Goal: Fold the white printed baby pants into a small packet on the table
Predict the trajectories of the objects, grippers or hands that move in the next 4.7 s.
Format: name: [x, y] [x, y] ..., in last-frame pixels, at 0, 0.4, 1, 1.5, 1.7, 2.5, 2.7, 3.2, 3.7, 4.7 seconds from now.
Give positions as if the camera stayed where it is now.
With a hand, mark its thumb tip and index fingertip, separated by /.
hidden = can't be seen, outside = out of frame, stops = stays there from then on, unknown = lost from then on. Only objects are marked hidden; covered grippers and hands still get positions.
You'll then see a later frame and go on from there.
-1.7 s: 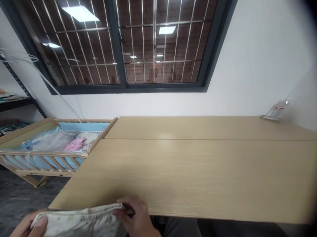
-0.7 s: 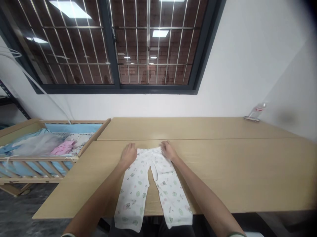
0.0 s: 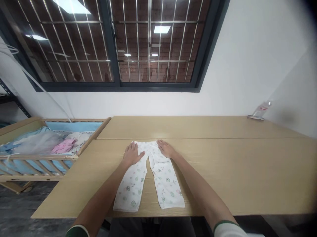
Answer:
white printed baby pants: [152, 168] [152, 164] [149, 165] [142, 164] [137, 166] [131, 171] [131, 170] [133, 166] [132, 170] [134, 165]
left hand: [144, 151]/[136, 143] [144, 148]/[139, 141] [184, 198]/[177, 192] [159, 187]/[160, 194] [141, 190]/[142, 198] [112, 196]/[111, 199] [120, 204]/[121, 190] [134, 214]/[136, 199] [133, 214]/[136, 196] [121, 203]/[127, 196]
right hand: [159, 146]/[156, 142] [159, 142]/[157, 139] [158, 139]/[159, 140] [152, 135]/[155, 133] [144, 133]/[147, 131] [133, 139]/[133, 138] [127, 142]/[126, 140] [121, 196]/[112, 186] [132, 152]/[129, 146] [133, 201]/[128, 197]

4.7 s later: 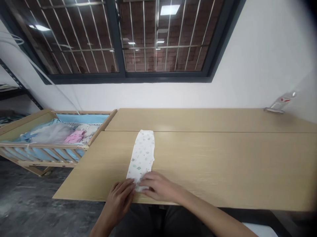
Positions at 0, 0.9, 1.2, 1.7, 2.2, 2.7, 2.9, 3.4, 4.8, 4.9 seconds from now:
white printed baby pants: [142, 157] [144, 168] [145, 163] [145, 153] [146, 149] [150, 148] [154, 150] [152, 147] stops
left hand: [131, 190]/[137, 185] [130, 203]/[140, 200] [135, 182]/[137, 177] [139, 141]/[138, 141] [140, 137]/[139, 135] [154, 169]/[151, 159] [158, 172]/[156, 161] [160, 173]/[156, 163] [144, 157]/[147, 158] [144, 153]/[146, 154]
right hand: [143, 190]/[138, 186] [156, 204]/[146, 203] [157, 184]/[153, 171] [154, 144]/[151, 141] [151, 136]/[148, 136] [156, 137]/[152, 134] [161, 138]/[158, 133] [147, 163]/[139, 157] [161, 163]/[155, 154] [161, 158]/[156, 152]

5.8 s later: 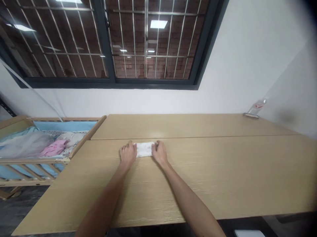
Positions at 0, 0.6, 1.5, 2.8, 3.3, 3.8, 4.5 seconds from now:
white printed baby pants: [144, 149] [143, 148] [144, 148] [148, 155] [147, 153] [146, 150] [147, 154]
left hand: [135, 144]/[132, 144] [145, 152]/[142, 143] [140, 155]/[142, 146] [142, 156]/[140, 152] [157, 168]/[149, 158] [156, 173]/[148, 163] [146, 163]/[141, 160]
right hand: [153, 145]/[155, 142] [144, 152]/[144, 143] [150, 154]/[147, 144] [151, 146]/[154, 144] [152, 145]/[151, 140] [142, 164]/[136, 157] [154, 136]/[154, 132]

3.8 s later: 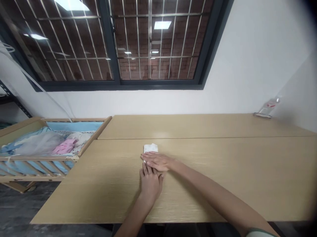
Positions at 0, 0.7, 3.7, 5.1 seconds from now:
white printed baby pants: [151, 150] [151, 154] [120, 204] [154, 174]
left hand: [160, 173]/[152, 163] [150, 163]/[145, 160] unknown
right hand: [147, 163]/[141, 157] [159, 136]/[158, 133] [155, 177]/[155, 174] [163, 149]/[158, 145]

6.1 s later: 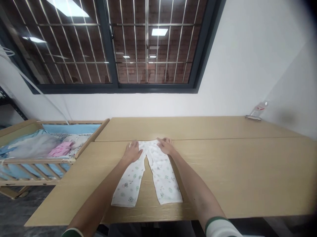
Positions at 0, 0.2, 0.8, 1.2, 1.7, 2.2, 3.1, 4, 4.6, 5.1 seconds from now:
white printed baby pants: [151, 165] [147, 161] [148, 165] [140, 167] [130, 173] [129, 175] [129, 169] [129, 174] [130, 174] [137, 177]
left hand: [143, 148]/[140, 142] [162, 169]/[157, 168] [183, 201]/[178, 197] [159, 187]/[160, 201] [123, 198]/[121, 216] [110, 200]/[109, 213] [126, 219]/[126, 203] [129, 216]/[130, 197] [121, 218]/[125, 207] [122, 207]/[128, 203]
right hand: [159, 143]/[158, 139] [159, 140]/[160, 138] [156, 142]/[159, 142] [151, 137]/[155, 138] [136, 140]/[136, 138] [131, 142]/[130, 141] [109, 205]/[102, 192] [132, 146]/[129, 139] [136, 223]/[131, 209] [147, 203]/[139, 204]

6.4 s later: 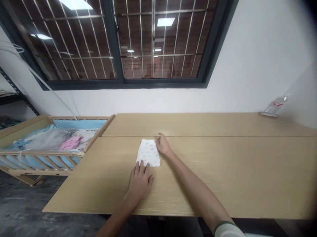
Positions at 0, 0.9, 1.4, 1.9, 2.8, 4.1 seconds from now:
left hand: [151, 174]/[149, 163] [154, 177]/[151, 165] [153, 177]/[151, 165] [140, 168]/[142, 165] [143, 149]/[143, 151] [151, 152]/[145, 142]
right hand: [155, 141]/[155, 135] [141, 153]/[137, 146] [143, 145]/[142, 137] [152, 156]/[150, 151] [158, 149]/[159, 150] [154, 149]/[155, 141]

